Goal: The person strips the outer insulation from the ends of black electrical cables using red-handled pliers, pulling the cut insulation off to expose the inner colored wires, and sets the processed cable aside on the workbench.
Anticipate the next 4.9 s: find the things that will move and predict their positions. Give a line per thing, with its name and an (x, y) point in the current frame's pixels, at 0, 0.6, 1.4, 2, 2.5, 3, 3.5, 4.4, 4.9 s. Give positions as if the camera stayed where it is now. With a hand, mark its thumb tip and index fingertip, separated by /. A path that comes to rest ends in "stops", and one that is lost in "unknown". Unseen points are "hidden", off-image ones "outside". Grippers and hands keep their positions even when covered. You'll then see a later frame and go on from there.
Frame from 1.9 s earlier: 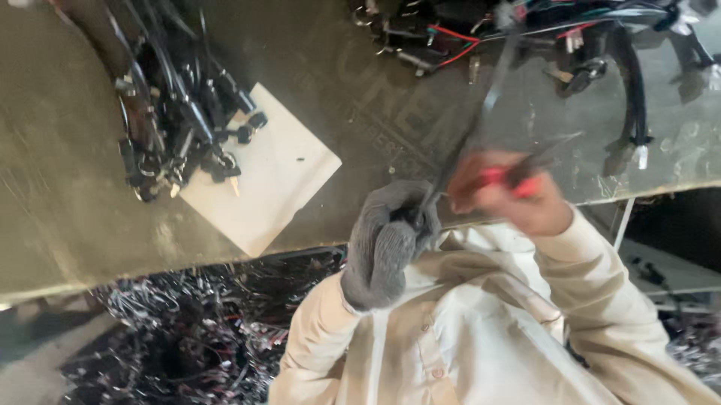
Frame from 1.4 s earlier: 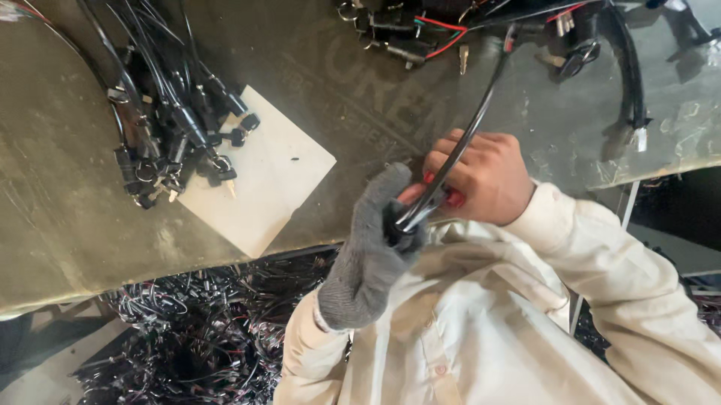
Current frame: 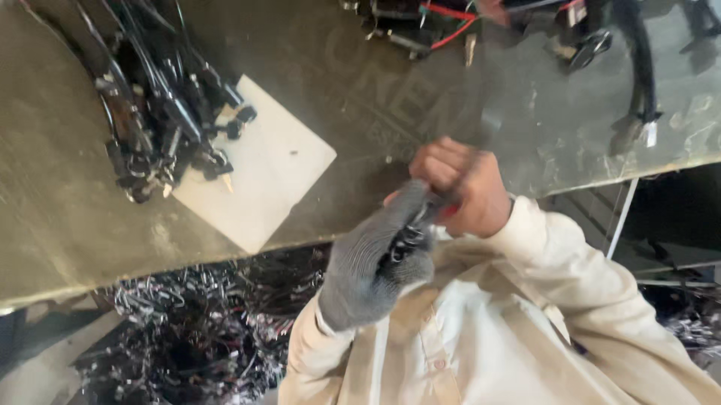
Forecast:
red-handled pliers: (442, 205) (422, 179) (455, 134) stops
black cable with key switch: (464, 174) (418, 129) hidden hidden hidden hidden hidden hidden hidden
black cable with key switch: (496, 13) (496, 13) (526, 115) (444, 210) (388, 223) (535, 255) (406, 158) (342, 228) (328, 195)
left hand: (424, 251)/(411, 189) (387, 198)/(339, 154) (438, 194)/(416, 139) (428, 209)/(433, 188) (344, 226)/(366, 195) (521, 273)/(500, 229) (394, 223)/(418, 215) (427, 209)/(404, 194) (407, 199)/(388, 166)
right hand: (398, 201)/(424, 181) (419, 195)/(429, 161) (511, 112)/(512, 114) (465, 231)/(434, 235) (402, 230)/(412, 211) (716, 253)/(693, 296) (485, 164)/(429, 130) (444, 198)/(427, 171) (435, 200)/(419, 172)

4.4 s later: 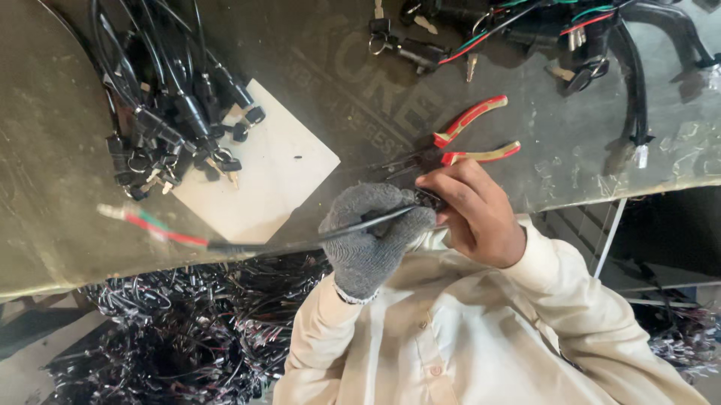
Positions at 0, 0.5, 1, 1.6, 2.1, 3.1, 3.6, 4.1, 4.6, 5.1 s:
red-handled pliers: (453, 146) (453, 146) (453, 146) (453, 146) (453, 146) (449, 189) (446, 200) (437, 202) (439, 206) (442, 212)
black cable with key switch: (344, 231) (332, 198) (347, 185) (361, 191) (358, 109) (470, 142) (465, 143) (466, 135) (461, 127) (515, 179)
left hand: (426, 216)/(405, 201) (408, 206)/(390, 173) (429, 220)/(432, 184) (422, 239)/(423, 220) (386, 196)/(391, 163) (422, 242)/(422, 204) (420, 247)/(412, 191) (414, 227)/(376, 182) (392, 217)/(376, 180) (423, 266)/(424, 206)
right hand: (441, 207)/(427, 179) (433, 208)/(420, 181) (431, 217)/(410, 200) (425, 239)/(418, 242) (411, 238)/(423, 166) (430, 186)/(423, 164) (421, 206)/(433, 178) (418, 207)/(433, 184) (430, 221)/(445, 194) (398, 210)/(429, 193)

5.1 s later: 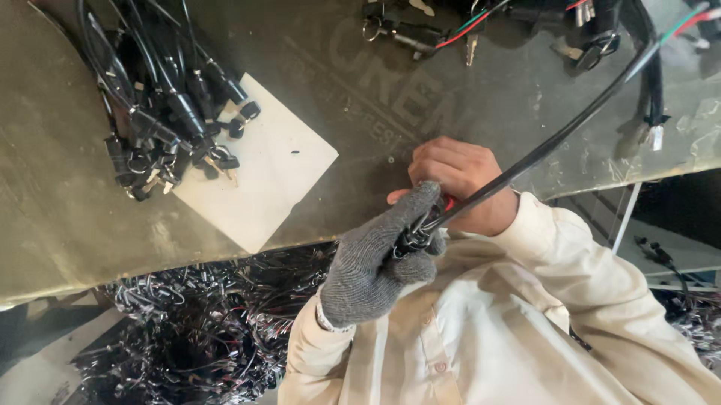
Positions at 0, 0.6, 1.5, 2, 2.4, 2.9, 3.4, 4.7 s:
red-handled pliers: (444, 202) (429, 172) (459, 123) stops
black cable with key switch: (518, 166) (374, 189) hidden hidden hidden hidden hidden hidden
black cable with key switch: (484, 15) (484, 15) (440, 173) (383, 341) (387, 235) (540, 269) (348, 130) (337, 159)
left hand: (425, 258)/(425, 197) (380, 193)/(335, 144) (416, 235)/(428, 212) (388, 199)/(395, 179) (364, 231)/(364, 203) (498, 285)/(511, 280) (376, 185)/(384, 150) (399, 217)/(391, 182)
right hand: (399, 202)/(431, 183) (421, 192)/(434, 144) (484, 168)/(465, 147) (401, 351)/(385, 328) (378, 249)/(399, 232) outside/(635, 303) (412, 192)/(390, 146) (426, 211)/(411, 180)

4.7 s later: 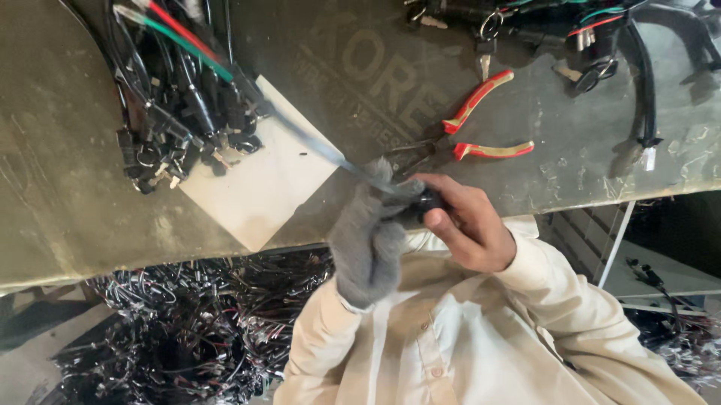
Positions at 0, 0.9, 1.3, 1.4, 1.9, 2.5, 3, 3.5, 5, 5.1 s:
red-handled pliers: (462, 136) (462, 136) (462, 136) (462, 136) (495, 182) (446, 194) (442, 204) (435, 213) (462, 155) (462, 155)
black cable with key switch: (344, 164) (367, 193) (370, 112) (368, 120) (461, 147) (460, 164) (450, 129) (451, 126) hidden hidden
left hand: (402, 222)/(396, 188) (426, 241)/(428, 226) (400, 193)/(399, 152) (395, 195)/(389, 152) (419, 231)/(409, 178) (421, 243)/(406, 182) (416, 221)/(387, 176) (403, 211)/(387, 167) (473, 140)/(439, 59) (474, 130)/(471, 48)
right hand: (428, 218)/(414, 188) (432, 244)/(404, 231) (413, 234)/(422, 159) (421, 209)/(441, 130) (468, 194)/(451, 171) (419, 202)/(445, 178) (437, 211)/(452, 187) (422, 222)/(436, 193) (555, 87)/(534, 88) (548, 89)/(526, 94)

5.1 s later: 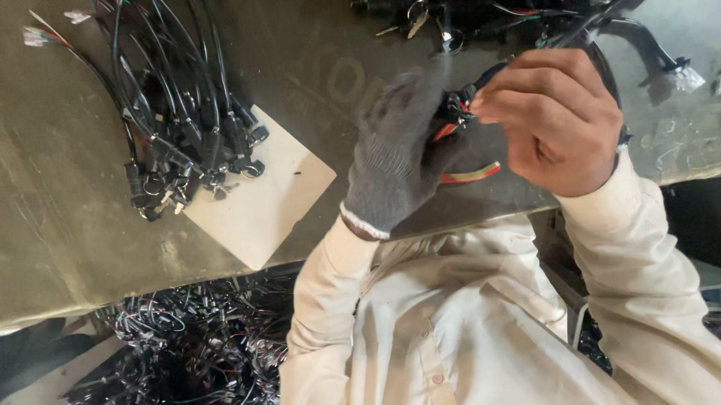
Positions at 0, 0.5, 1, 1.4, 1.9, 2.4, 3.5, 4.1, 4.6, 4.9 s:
black cable with key switch: (484, 90) (496, 98) (497, 101) (513, 168) (403, 266) (452, 213) (357, 224) (331, 227) (326, 211) (333, 199)
left hand: (453, 139)/(439, 67) (425, 134)/(387, 71) (426, 151)/(418, 112) (453, 214)/(440, 179) (339, 238)/(390, 200) (447, 271)/(458, 252) (407, 214)/(392, 196) (419, 210)/(404, 199) (406, 210)/(391, 185) (427, 227)/(415, 190)
right hand: (514, 97)/(492, 103) (487, 112)/(469, 99) (472, 130)/(475, 117) (554, 167)/(509, 167) (424, 280)/(423, 255) (469, 242)/(441, 196) (422, 214)/(418, 178) (433, 209)/(419, 177) (424, 210)/(409, 182) (423, 217)/(417, 218)

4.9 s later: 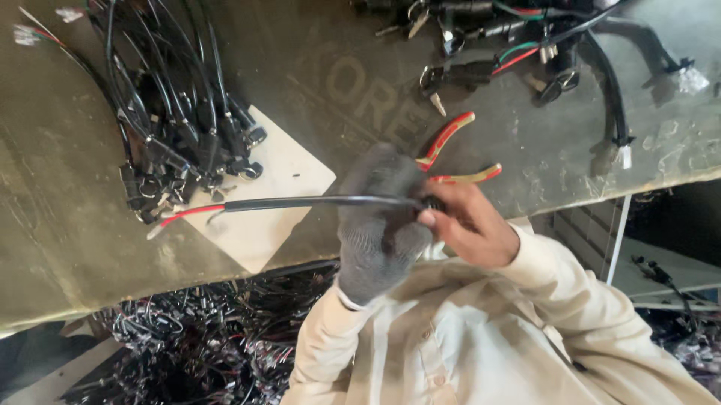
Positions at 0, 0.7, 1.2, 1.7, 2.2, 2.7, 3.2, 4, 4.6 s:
red-handled pliers: (435, 166) (435, 166) (436, 166) (460, 201) (436, 197) (433, 204) (424, 218) (428, 164) (451, 148)
black cable with key switch: (332, 200) (346, 171) (351, 115) (454, 143) (445, 149) (417, 133) (437, 129) (225, 124) hidden
black cable with key switch: (541, 46) (541, 46) (541, 46) (541, 46) (541, 46) (541, 46) (541, 46) (541, 46) (513, 145)
left hand: (427, 228)/(416, 191) (420, 224)/(425, 207) (378, 206)/(378, 172) (411, 238)/(393, 190) (413, 256)/(395, 193) (409, 228)/(373, 185) (390, 223)/(368, 183) (264, 178)/(215, 150) (489, 190)/(463, 142)
right hand: (423, 217)/(417, 218) (429, 221)/(414, 194) (426, 193)/(437, 140) (440, 206)/(426, 181) (413, 201)/(427, 176) (432, 216)/(437, 187) (415, 229)/(428, 203) (423, 185)/(431, 132) (507, 148)/(494, 117)

